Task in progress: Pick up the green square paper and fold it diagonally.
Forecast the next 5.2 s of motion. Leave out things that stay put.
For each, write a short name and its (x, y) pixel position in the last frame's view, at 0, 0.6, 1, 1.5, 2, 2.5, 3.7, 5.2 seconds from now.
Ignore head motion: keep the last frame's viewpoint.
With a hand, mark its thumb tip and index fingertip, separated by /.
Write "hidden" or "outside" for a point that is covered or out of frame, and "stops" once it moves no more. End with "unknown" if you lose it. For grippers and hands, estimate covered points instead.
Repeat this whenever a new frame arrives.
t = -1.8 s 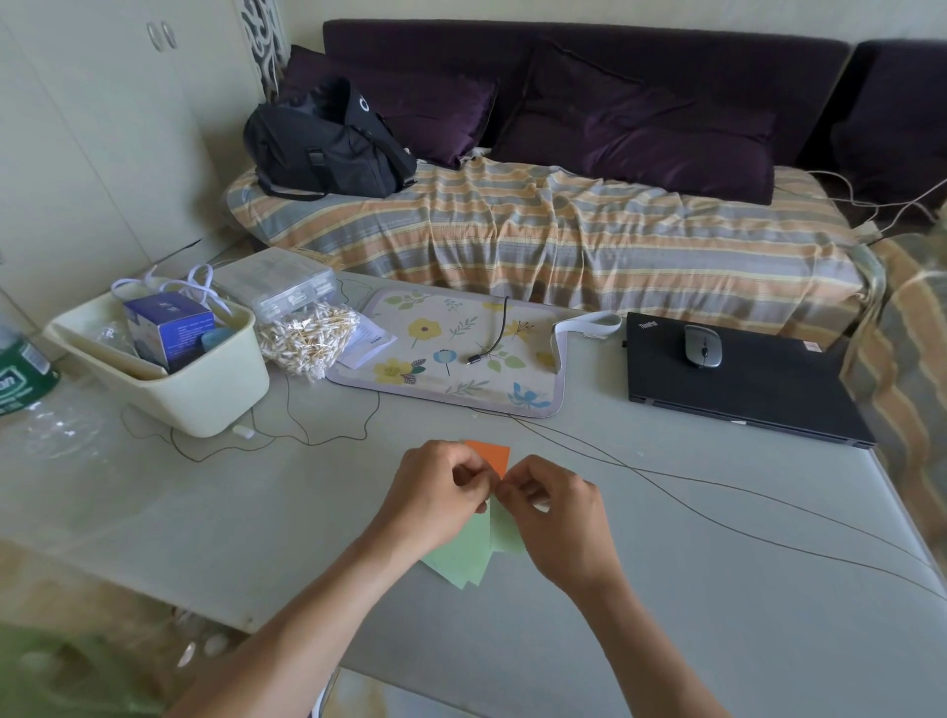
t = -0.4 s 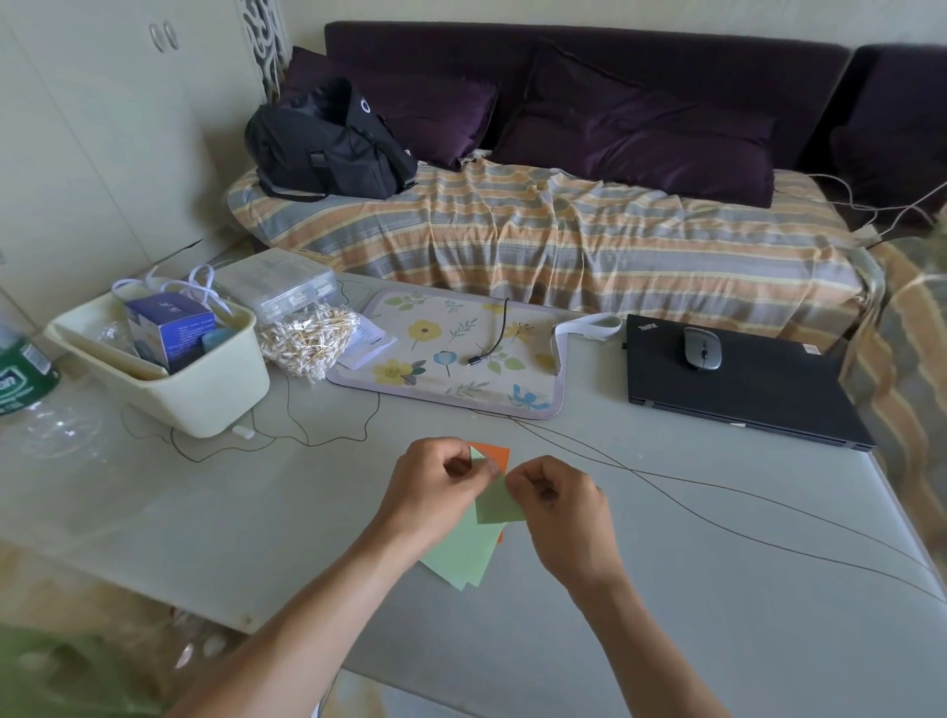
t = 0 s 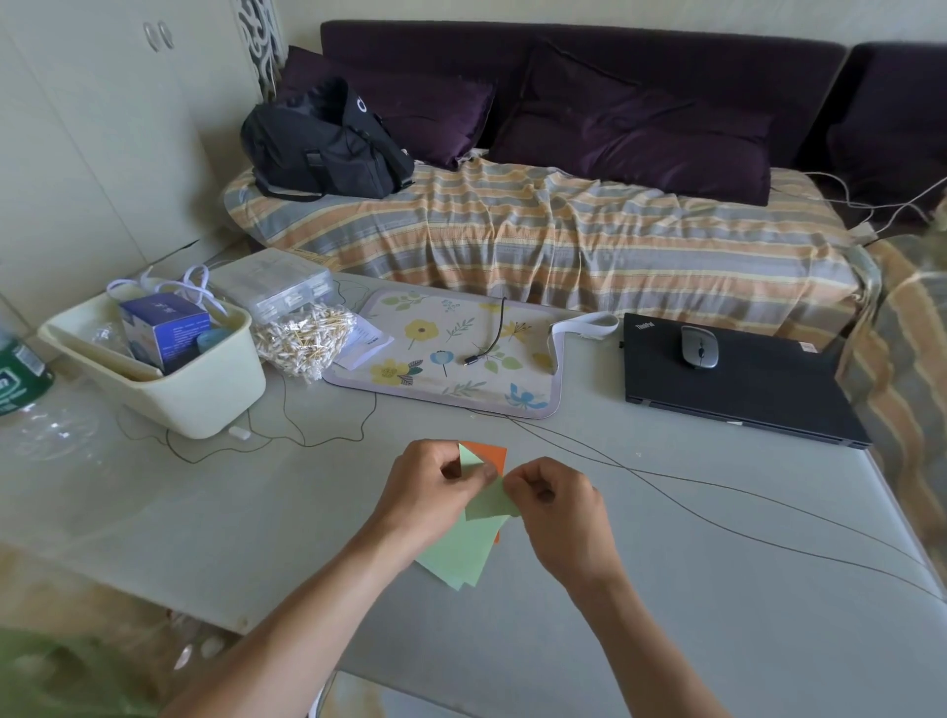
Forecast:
light green square paper: (485, 491) (481, 488) (479, 485) (474, 481) (479, 471) (475, 467) (492, 501) (486, 513)
left hand: (495, 464)/(478, 487) (495, 473)/(490, 485) (493, 465)/(481, 481) (484, 461)/(476, 472) (505, 477)/(502, 483) (496, 474)/(489, 482) (499, 474)/(492, 485) (490, 471)/(483, 467)

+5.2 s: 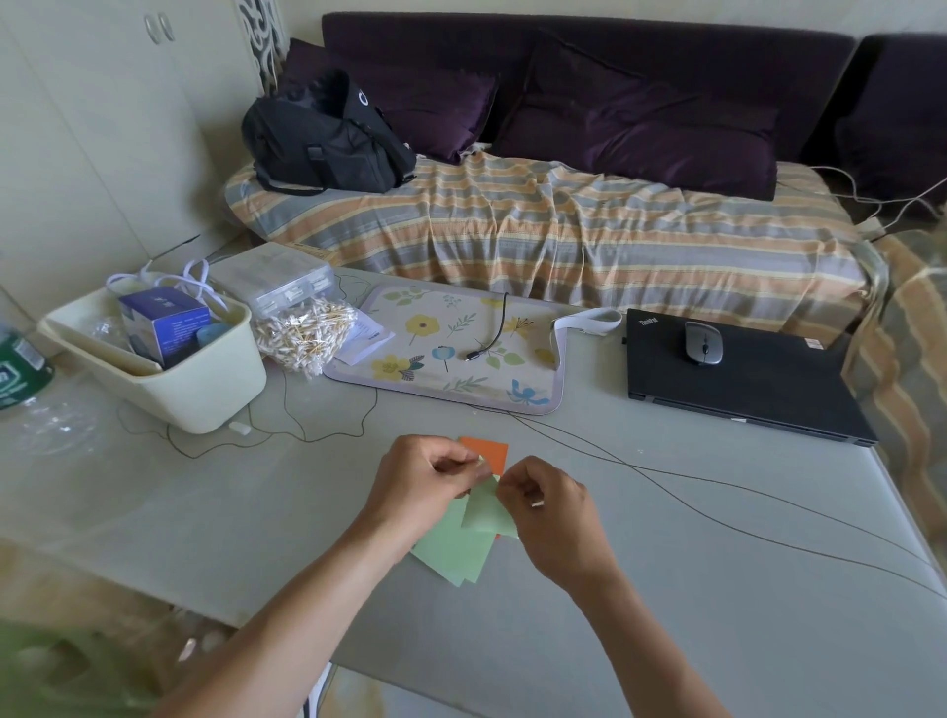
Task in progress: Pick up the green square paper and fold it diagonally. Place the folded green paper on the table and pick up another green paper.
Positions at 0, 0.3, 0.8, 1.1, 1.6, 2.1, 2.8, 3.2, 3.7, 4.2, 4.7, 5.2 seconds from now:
light green square paper: (487, 509) (495, 523) (491, 508) (480, 507) (446, 492) (399, 442) (367, 428) stops
light green square paper: (459, 540) (459, 540) (459, 540) (459, 540) (459, 540) (459, 540) (456, 514) (459, 512) (476, 486) (481, 514) (484, 512) (469, 500)
left hand: (491, 468)/(483, 463) (486, 489)/(496, 489) (481, 480)/(482, 485) (468, 480)/(475, 483) (432, 469)/(438, 468) (353, 473)/(366, 459) (457, 537)/(417, 496) (433, 504)/(422, 504) (441, 485)/(441, 481) (465, 485)/(461, 494) (459, 457)/(472, 473) (467, 476)/(475, 457)
right hand: (510, 487)/(507, 497) (500, 481)/(504, 486) (513, 476)/(513, 483) (500, 480)/(501, 486) (493, 478)/(482, 483) (437, 458)/(432, 450) (477, 509)/(471, 492) (473, 525)/(484, 489) (507, 488)/(513, 481) (510, 492)/(514, 499) (507, 496)/(504, 487) (482, 502)/(492, 482)

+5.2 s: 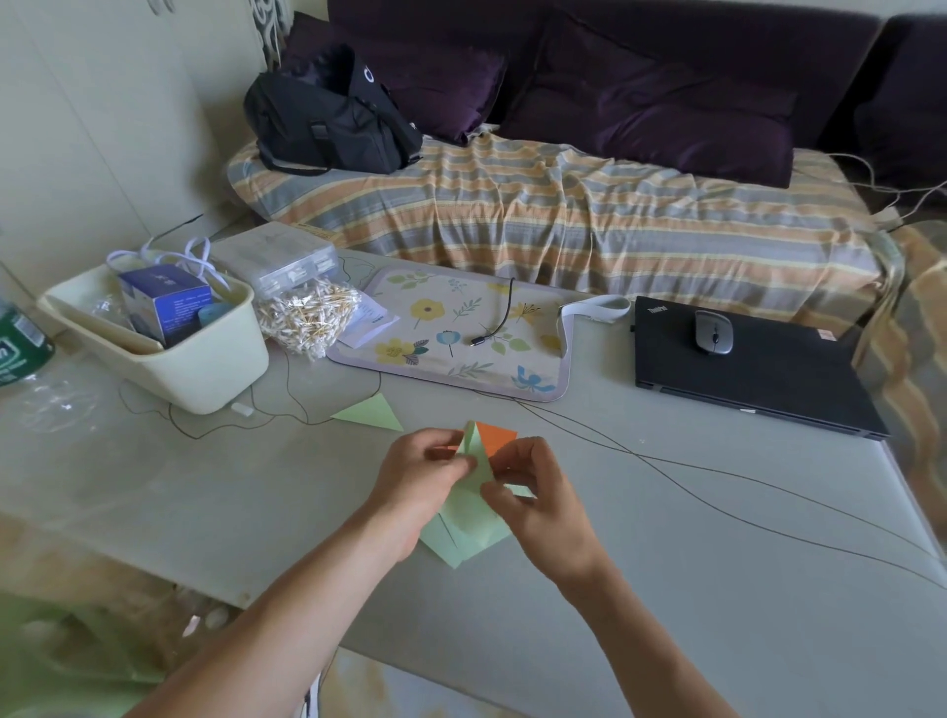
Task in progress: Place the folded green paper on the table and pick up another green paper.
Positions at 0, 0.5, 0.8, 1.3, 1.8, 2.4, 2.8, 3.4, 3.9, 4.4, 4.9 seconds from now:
light green square paper: (473, 486) (494, 499) (494, 501) (495, 498) (497, 490) (494, 486) (495, 492) (492, 488) (493, 490) (492, 484) (488, 479)
left hand: (472, 462)/(480, 443) (509, 468)/(514, 441) (502, 465)/(515, 439) (496, 460)/(511, 441) (496, 458)/(510, 435) (493, 454)/(509, 436) (495, 460)/(504, 438) (492, 455)/(499, 434) (495, 458)/(495, 440) (492, 452)/(491, 437) (484, 447)/(483, 436)
right hand: (487, 488)/(498, 469) (508, 457)/(501, 468) (509, 452)/(500, 462) (513, 445)/(505, 459) (520, 437)/(511, 454) (527, 433)/(531, 451) (536, 428)/(528, 443) (516, 438)/(516, 458) (528, 435)/(521, 448) (507, 448)/(502, 468) (498, 455)/(497, 470)

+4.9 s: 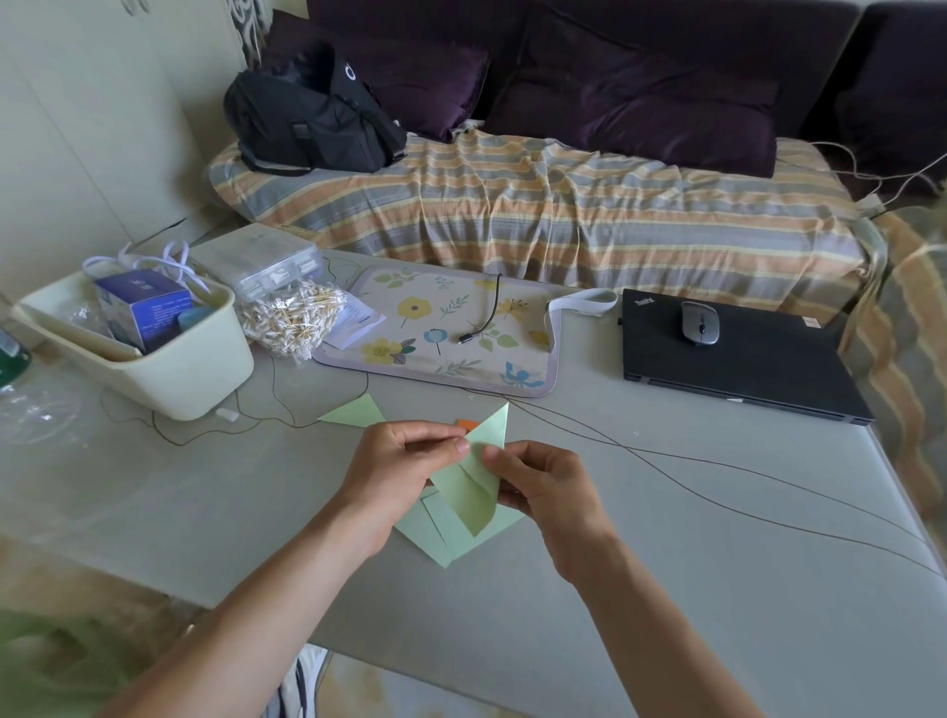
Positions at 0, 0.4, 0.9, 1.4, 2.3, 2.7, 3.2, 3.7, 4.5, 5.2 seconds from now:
light green square paper: (473, 477) (467, 471) (458, 458) (477, 484) (458, 521) (472, 515) (464, 508) (477, 464) (471, 469) (466, 465)
left hand: (470, 445)/(469, 433) (462, 442)/(462, 429) (445, 435)/(445, 424) (468, 452)/(479, 441) (473, 445)/(468, 455) (462, 439)/(461, 449) (453, 446)/(455, 429) (456, 464)/(456, 467) (443, 440)/(441, 441) (434, 428)/(445, 429)
right hand: (485, 453)/(484, 468) (479, 459)/(476, 472) (478, 475)/(472, 478) (497, 453)/(492, 466) (462, 472)/(472, 492) (471, 466)/(471, 484) (482, 480)/(484, 494) (480, 473)/(487, 471) (482, 470)/(482, 470) (496, 459)/(475, 453)

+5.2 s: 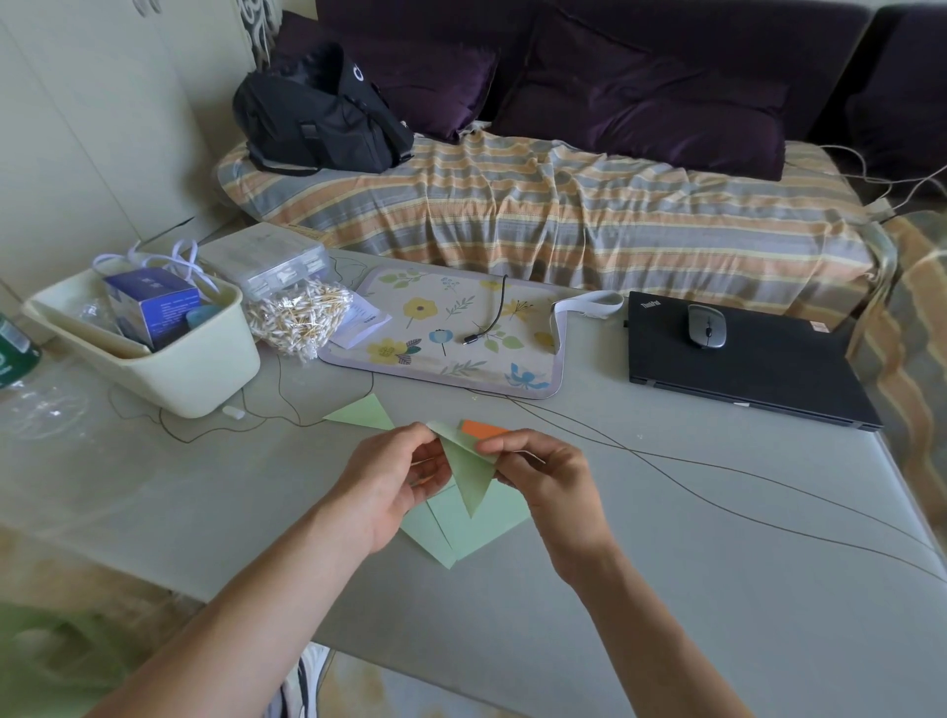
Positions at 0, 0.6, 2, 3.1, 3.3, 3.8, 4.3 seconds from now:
light green square paper: (471, 466) (475, 482) (492, 465) (483, 502) (486, 501) (462, 481) (483, 495)
left hand: (439, 429)/(450, 430) (468, 442)/(460, 434) (491, 487)/(484, 492) (475, 449)/(475, 452) (473, 450)/(475, 452) (439, 425)/(444, 436) (470, 453)/(453, 450)
right hand: (501, 461)/(480, 454) (496, 445)/(482, 459) (497, 453)/(498, 468) (485, 459)/(483, 478) (489, 460)/(485, 480) (491, 469)/(485, 485) (490, 460)/(491, 473)

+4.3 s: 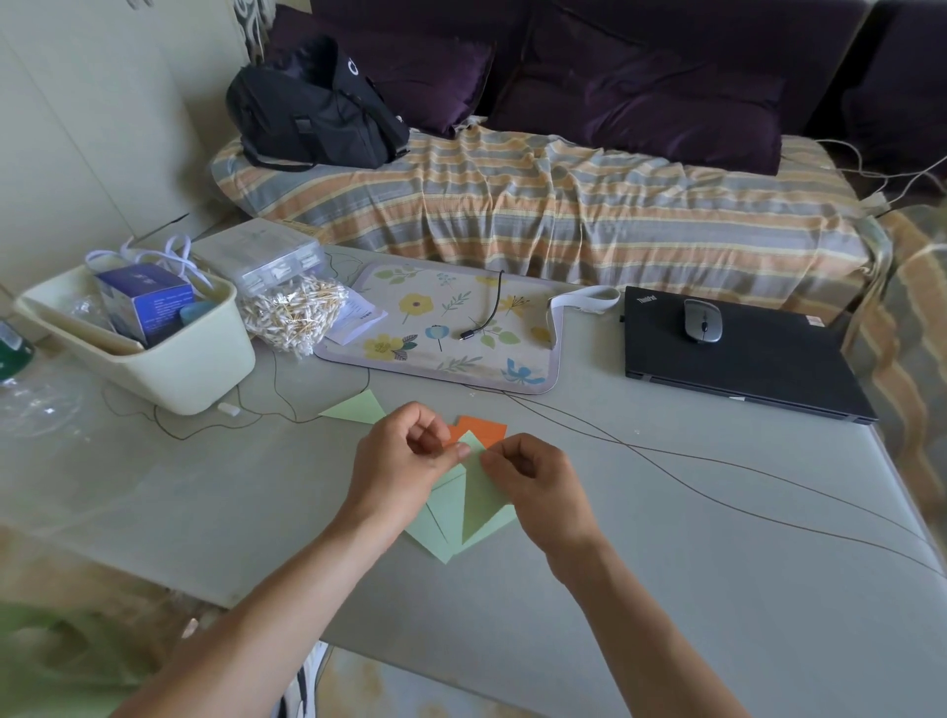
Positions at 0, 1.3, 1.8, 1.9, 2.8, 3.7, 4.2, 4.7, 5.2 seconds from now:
light green square paper: (479, 490) (479, 502) (486, 506) (486, 504) (476, 474) (479, 495) (474, 514) (474, 505) (474, 497)
left hand: (466, 448)/(449, 445) (474, 454)/(472, 461) (465, 446)/(474, 455) (478, 455)/(477, 466) (457, 475)/(456, 446) (475, 476)/(467, 457) (453, 464)/(459, 477) (451, 453)/(464, 465) (462, 447)/(463, 452)

